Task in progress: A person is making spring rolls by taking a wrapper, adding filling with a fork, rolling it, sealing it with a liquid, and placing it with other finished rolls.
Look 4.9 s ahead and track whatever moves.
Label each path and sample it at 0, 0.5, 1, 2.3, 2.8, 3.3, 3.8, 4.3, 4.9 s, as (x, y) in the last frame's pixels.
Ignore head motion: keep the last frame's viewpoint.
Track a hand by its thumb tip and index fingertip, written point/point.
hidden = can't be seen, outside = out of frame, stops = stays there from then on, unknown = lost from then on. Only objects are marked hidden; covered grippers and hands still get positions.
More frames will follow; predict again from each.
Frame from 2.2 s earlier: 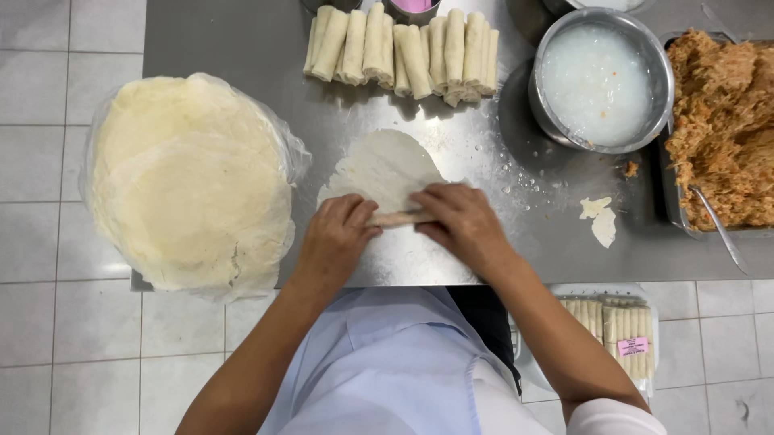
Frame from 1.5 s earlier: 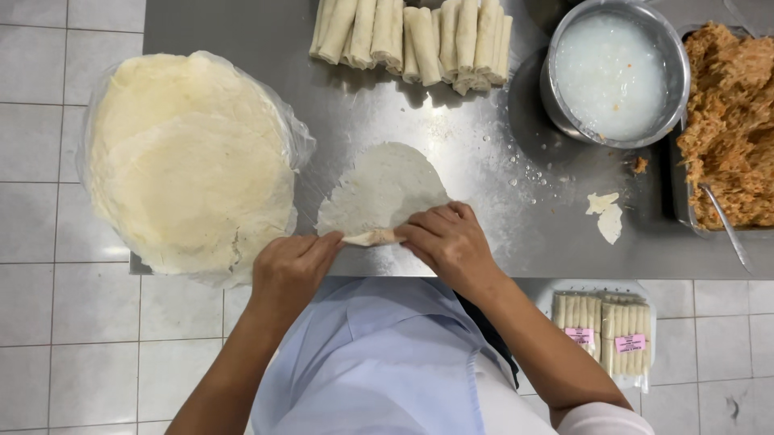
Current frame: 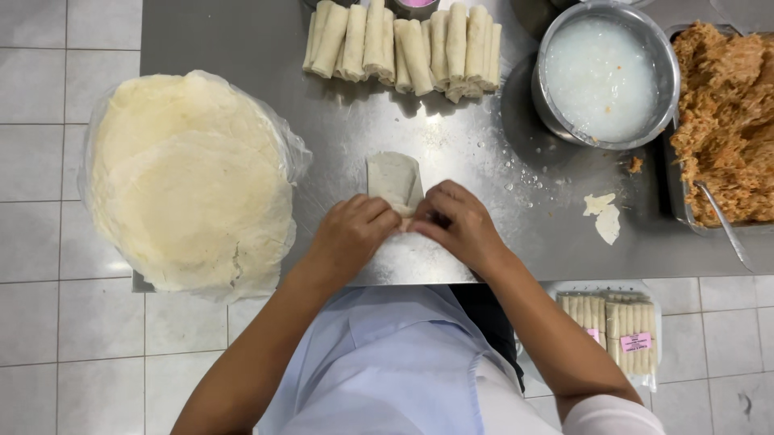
spring roll in thin pale wrapper: (402, 215) (404, 196) (394, 242) (388, 238) (394, 215) (392, 194) (388, 210) (397, 184) hidden
left hand: (396, 227)/(393, 224) (396, 206)/(399, 200) (372, 242)/(390, 241) (369, 251)/(370, 230) (379, 219)/(380, 211) (376, 206)/(380, 189) (384, 216)/(382, 198) (295, 232)/(272, 188) (155, 244)/(150, 215)
right hand: (409, 226)/(415, 215) (412, 205)/(412, 192) (583, 85)/(594, 125) (415, 242)/(411, 200) (404, 227)/(407, 211) (399, 213)/(400, 184) (395, 226)/(389, 179) (419, 193)/(393, 153) (410, 162)/(404, 134)

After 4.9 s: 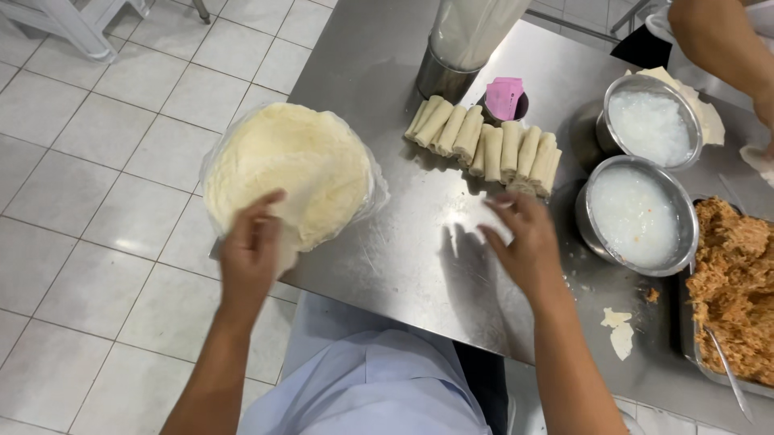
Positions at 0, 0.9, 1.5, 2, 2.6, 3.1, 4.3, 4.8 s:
spring roll in thin pale wrapper: (288, 205) (451, 269) (461, 281) (462, 276) (453, 277) (541, 250) (451, 252) (452, 254)
torn round pastry wrapper: (288, 208) (456, 269) (451, 287) (433, 284) (426, 285) (375, 270) (320, 202) (320, 202)
left hand: (274, 220)/(279, 198) (393, 261)/(394, 238) (430, 285)/(417, 237) (403, 234)/(405, 242) (404, 241)/(415, 238) (337, 236)/(348, 255) (424, 297)/(435, 284) (449, 271)/(457, 259)
right hand: (477, 226)/(481, 202) (432, 274)/(437, 259) (454, 266)/(444, 256) (500, 250)/(500, 248) (474, 252)/(479, 241) (563, 237)/(570, 222) (503, 313)/(495, 298) (737, 387)/(745, 375)

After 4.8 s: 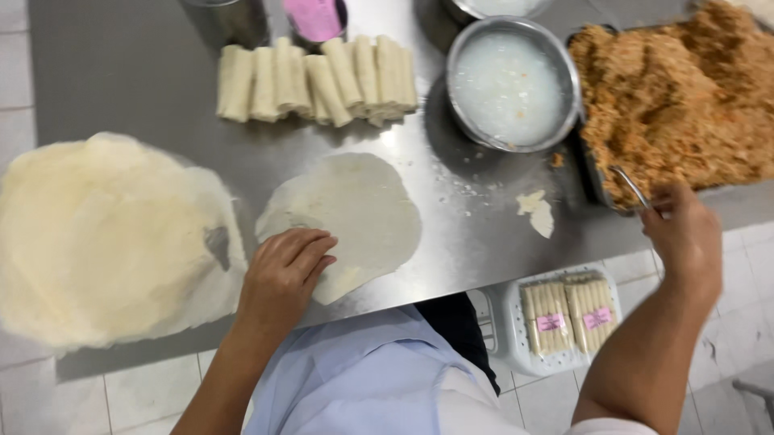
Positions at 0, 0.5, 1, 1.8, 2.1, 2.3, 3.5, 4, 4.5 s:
spring roll in thin pale wrapper: (343, 222) (343, 219) (343, 219) (343, 219) (343, 219) (343, 219) (342, 206) (346, 204) (366, 235)
metal fork: (635, 191) (701, 147) (691, 162) (379, 240) (365, 234) (364, 202) (621, 203) stops
dollop of orange filling: hidden hidden (658, 143) (352, 239) (352, 241) (351, 240) hidden hidden hidden
left hand: (330, 258)/(331, 241) (372, 292)/(370, 276) (361, 294)/(362, 286) (348, 276)/(317, 214) (349, 275)/(318, 215) (349, 276)/(318, 216) (346, 246)/(350, 230) (341, 228)/(341, 215) (333, 258)/(338, 246)
right hand: (647, 212)/(652, 198) (721, 169)/(710, 164) (699, 177)/(695, 162) (419, 237)/(404, 241) (412, 229)/(393, 234) (399, 197)/(383, 203) (355, 245)/(353, 241) (359, 226)/(353, 215) (404, 243)/(398, 241)

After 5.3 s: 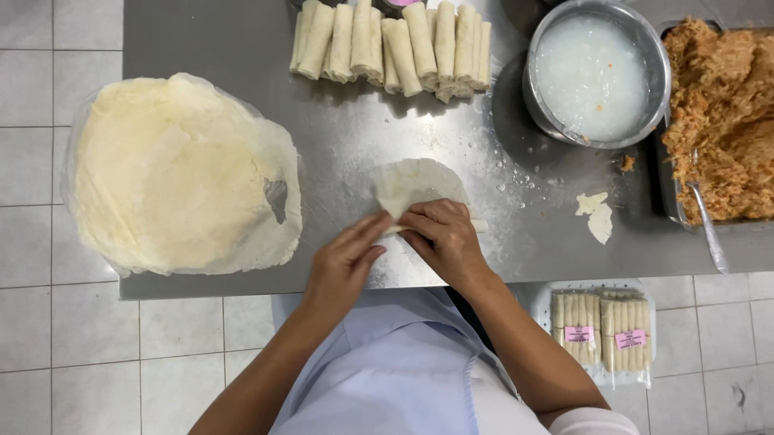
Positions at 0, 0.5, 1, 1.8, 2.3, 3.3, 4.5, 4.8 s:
spring roll in thin pale wrapper: (414, 211) (432, 210) (419, 204) (412, 223) (410, 230) (406, 225) (418, 238) (419, 229)
left hand: (381, 249)/(388, 218) (420, 231)/(440, 220) (416, 238)/(424, 210) (387, 258)/(409, 244) (400, 255)/(413, 243) (399, 254)/(412, 245) (410, 251)/(413, 243) (412, 223)/(407, 208)
right hand: (404, 230)/(402, 222) (467, 230)/(464, 223) (428, 233)/(425, 221) (614, 71)/(579, 116) (407, 247)/(384, 181) (431, 251)/(417, 198) (429, 256)/(429, 245) (430, 232)/(430, 224)

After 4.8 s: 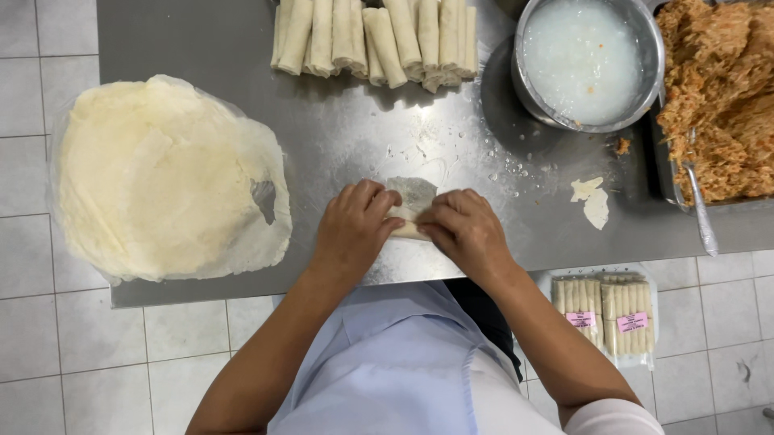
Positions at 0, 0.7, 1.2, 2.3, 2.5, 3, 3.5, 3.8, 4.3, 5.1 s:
spring roll in thin pale wrapper: (409, 224) (404, 225) (406, 206) (409, 186) (410, 193) (403, 185) (370, 183) (356, 205) (375, 204) (379, 212)
left hand: (402, 218)/(396, 203) (381, 235)/(387, 222) (388, 204)/(389, 203) (396, 193)/(405, 163) (400, 203)/(406, 178) (397, 194)/(398, 170) (359, 179)/(362, 155) (356, 196)/(372, 173) (379, 225)/(379, 191) (388, 229)/(373, 203)
right hand: (421, 226)/(420, 218) (417, 242)/(416, 224) (422, 212)/(424, 203) (405, 206)/(419, 156) (411, 207)/(416, 162) (395, 207)/(408, 143) (417, 194)/(404, 167) (562, 105)/(547, 75) (489, 167)/(474, 124) (415, 237)/(390, 196)

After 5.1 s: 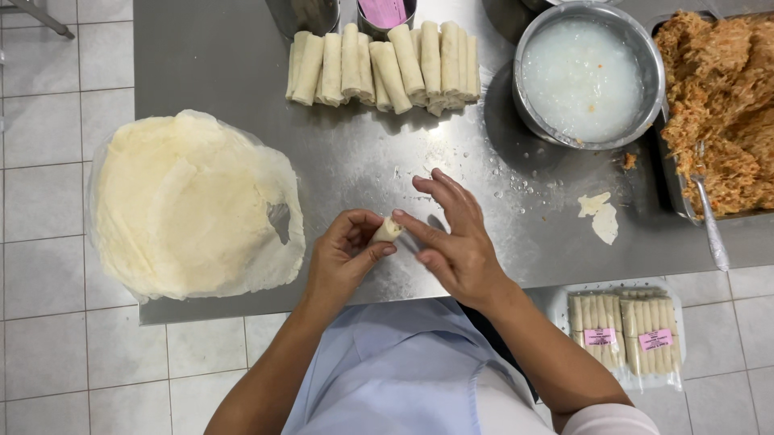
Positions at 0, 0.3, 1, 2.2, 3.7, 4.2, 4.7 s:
spring roll in thin pale wrapper: (387, 231) (385, 217) (370, 67) stops
torn round pastry wrapper: (224, 216) (224, 216) (224, 216) (384, 274) (408, 222) (409, 210) (412, 207)
metal fork: (709, 217) (709, 217) (709, 217) (709, 217) (742, 184) (739, 213) (751, 200)
left hand: (395, 248)/(381, 223) (396, 233)/(383, 205) (328, 85)/(323, 64) (393, 249)/(385, 219) (389, 291)/(398, 297) (384, 253)/(398, 250) (398, 252)/(402, 239)
right hand: (418, 256)/(395, 217) (435, 266)/(401, 249) (434, 226)/(423, 209) (382, 257)/(379, 205) (746, 190)/(738, 187) (768, 227)/(751, 225) outside/(759, 207)

